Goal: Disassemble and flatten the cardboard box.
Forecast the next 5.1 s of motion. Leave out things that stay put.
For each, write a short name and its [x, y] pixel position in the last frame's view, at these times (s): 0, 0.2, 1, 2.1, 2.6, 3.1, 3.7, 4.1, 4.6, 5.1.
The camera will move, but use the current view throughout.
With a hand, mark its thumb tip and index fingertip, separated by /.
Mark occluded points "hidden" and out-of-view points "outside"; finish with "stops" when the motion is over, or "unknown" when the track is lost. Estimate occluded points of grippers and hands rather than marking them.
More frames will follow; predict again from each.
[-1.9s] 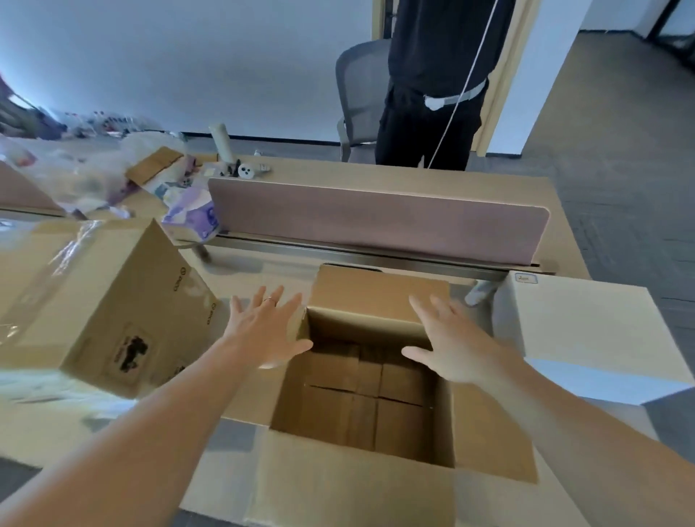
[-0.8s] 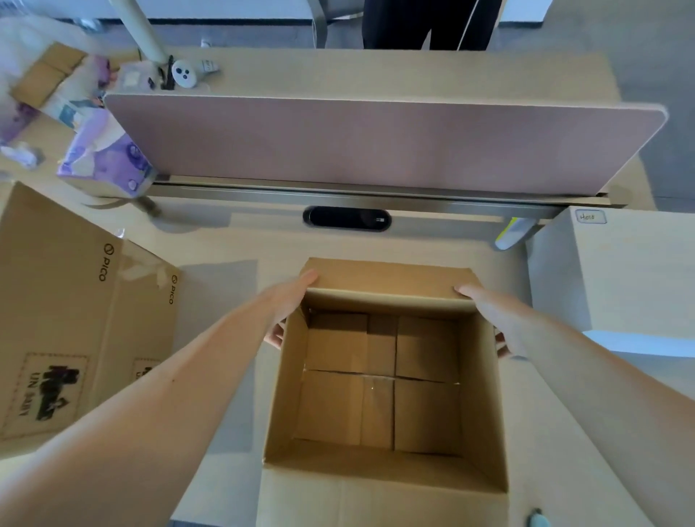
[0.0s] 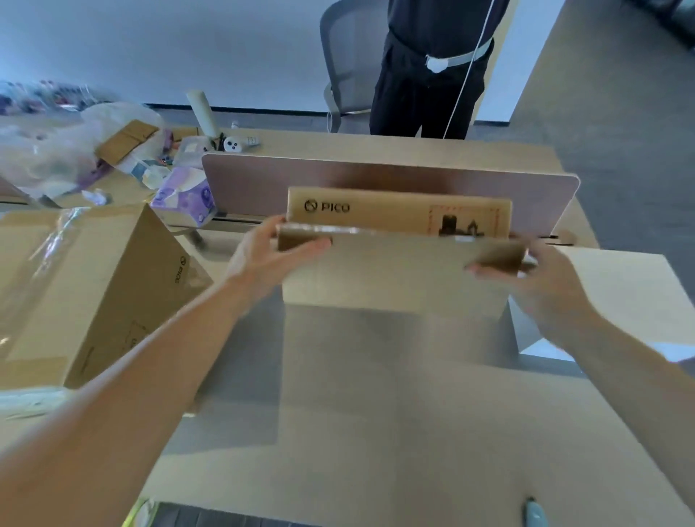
small brown cardboard box: [397, 250] [386, 341] [373, 376] [396, 386] [396, 386] [396, 381] [400, 377] stops
small light blue box cutter: [534, 515] [534, 515] [534, 515] [529, 517] [533, 445] [490, 362] [484, 363] [477, 361] stops
left hand: [330, 246]/[313, 232] [328, 349]/[299, 312] [313, 383]/[289, 388] [425, 407]/[420, 366] [433, 405]/[425, 369] [461, 362]/[474, 331] [448, 374]/[471, 337] [448, 377]/[474, 337] stops
right hand: [467, 274]/[490, 240] [447, 375]/[473, 317] [451, 411]/[457, 413] outside/[556, 521] [542, 457]/[564, 478] [504, 356]/[486, 361] [490, 359]/[488, 347] [485, 355]/[484, 345] [486, 355]/[482, 345] [483, 359]/[479, 348]

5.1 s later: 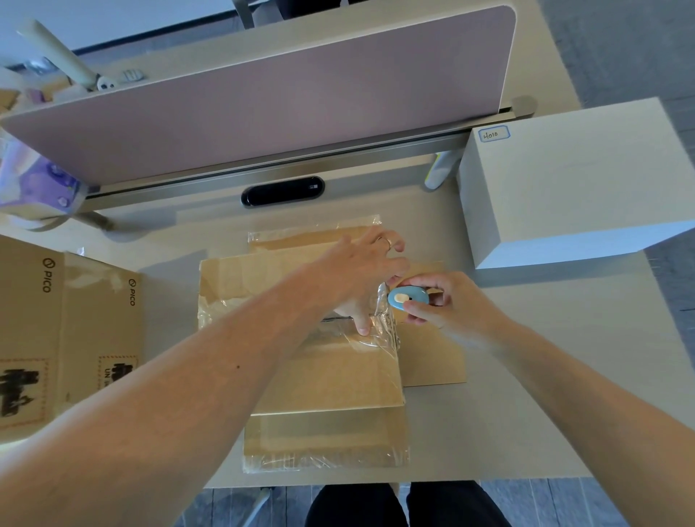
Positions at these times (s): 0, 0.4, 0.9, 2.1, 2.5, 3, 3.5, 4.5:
small brown cardboard box: [315, 342] [315, 342] [315, 340] [308, 339] [307, 341] [305, 339] [304, 338] [295, 339]
small light blue box cutter: [408, 298] [410, 303] [407, 302] [429, 326] [420, 335] [414, 326] [417, 317] [354, 307]
left hand: [365, 336]/[390, 282] [365, 333]/[386, 281] [366, 332]/[385, 280] [370, 415]/[395, 358] [369, 410]/[404, 364] [370, 404]/[407, 357] [383, 406]/[412, 363] [348, 306]/[357, 303]
right hand: [401, 304]/[394, 292] [404, 309]/[397, 298] [399, 308]/[394, 298] [424, 331]/[422, 313] [414, 346]/[415, 327] [405, 333]/[412, 319] [409, 324]/[420, 311] [362, 336]/[396, 329]

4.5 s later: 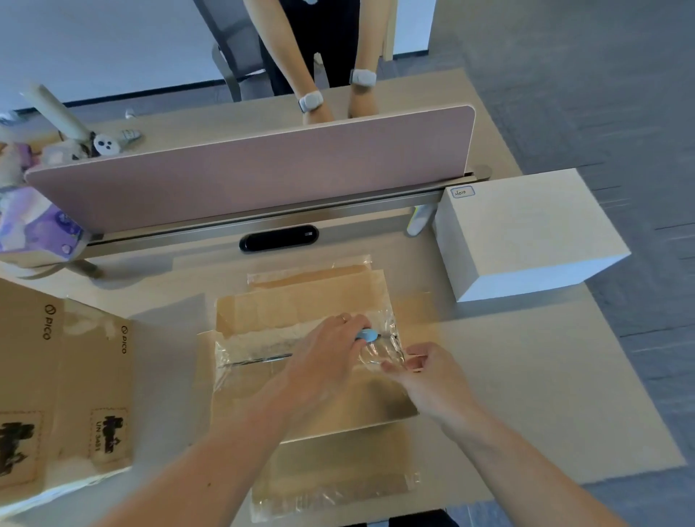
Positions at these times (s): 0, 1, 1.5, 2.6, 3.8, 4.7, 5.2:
small light blue box cutter: [367, 336] [371, 333] [372, 334] [391, 321] [372, 335] [245, 360] [169, 374]
left hand: [361, 335]/[368, 332] [363, 326]/[380, 315] [366, 330]/[379, 324] [388, 319]/[396, 312] [355, 338]/[379, 329] [176, 399]/[215, 367] [170, 371]/[184, 366]
right hand: [378, 360]/[405, 353] [392, 356]/[397, 358] [388, 345]/[391, 353] [397, 347]/[396, 352] [396, 341]/[394, 349] [399, 345]/[396, 350] [380, 361]/[402, 328]

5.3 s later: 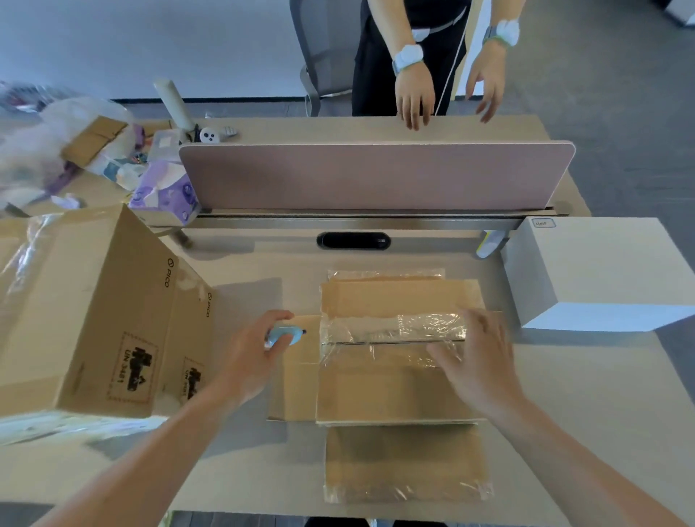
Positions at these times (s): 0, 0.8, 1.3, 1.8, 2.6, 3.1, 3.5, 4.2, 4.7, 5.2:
small light blue box cutter: [283, 335] [309, 355] [308, 350] [318, 354] [306, 358] [308, 365] [307, 368] [303, 368] [300, 351] [301, 357]
left hand: [288, 334]/[296, 322] [310, 354]/[312, 347] [308, 347]/[318, 345] [312, 352]/[325, 345] [307, 356]/[314, 353] [310, 362]/[314, 360] [310, 363]/[314, 361] [306, 365]/[309, 363] [312, 353]/[312, 345] [311, 358]/[306, 345]
right hand: [431, 345]/[451, 311] [336, 358]/[348, 354] [335, 358]/[347, 351] [334, 364]/[345, 356] [329, 359]/[342, 356] [330, 357]/[346, 355] [327, 357]/[344, 355] [327, 351]/[344, 346] [342, 349]/[339, 296] [336, 356]/[321, 298]

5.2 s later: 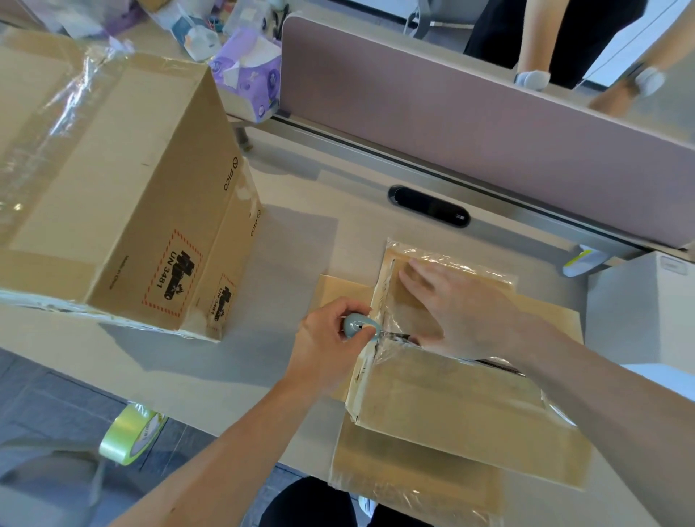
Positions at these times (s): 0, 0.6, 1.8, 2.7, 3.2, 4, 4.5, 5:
small brown cardboard box: [462, 375] [458, 380] [470, 383] [526, 429] [509, 404] [513, 413] [483, 425] [468, 384]
small light blue box cutter: [361, 325] [361, 329] [367, 319] [649, 459] outside [538, 521] stops
left hand: [372, 329]/[371, 314] [372, 329]/[375, 322] [379, 317]/[377, 305] [660, 480]/[646, 432] [584, 515]/[602, 406] [589, 455]/[589, 410] [473, 479]/[463, 434] [447, 438]/[442, 425]
right hand: [405, 340]/[403, 266] [404, 334]/[398, 263] [467, 246]/[475, 239] [670, 457]/[653, 449] outside [645, 459]/[636, 467] [556, 517]/[540, 460] [514, 482]/[522, 470]

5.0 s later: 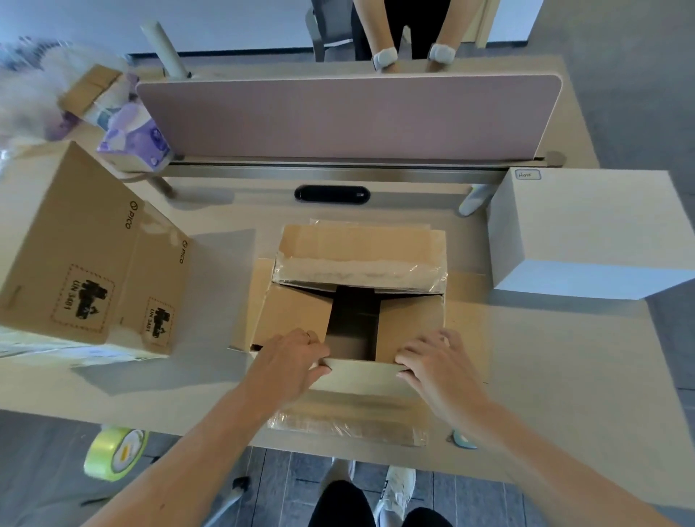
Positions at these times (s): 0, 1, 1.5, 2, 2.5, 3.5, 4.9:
small brown cardboard box: [353, 324] [351, 289] [351, 296] [357, 293] [346, 277] [329, 267] [297, 245]
left hand: [332, 370]/[328, 361] [323, 211]/[327, 187] [323, 236]/[333, 209] [340, 310]/[328, 301] [305, 246]/[321, 230] [258, 313]/[274, 286] [222, 199]/[238, 195]
right hand: [399, 392]/[400, 379] [390, 217]/[398, 203] [391, 232]/[396, 214] [389, 328]/[370, 298] [421, 306]/[401, 261] [389, 209]/[422, 219] [386, 213]/[408, 209]

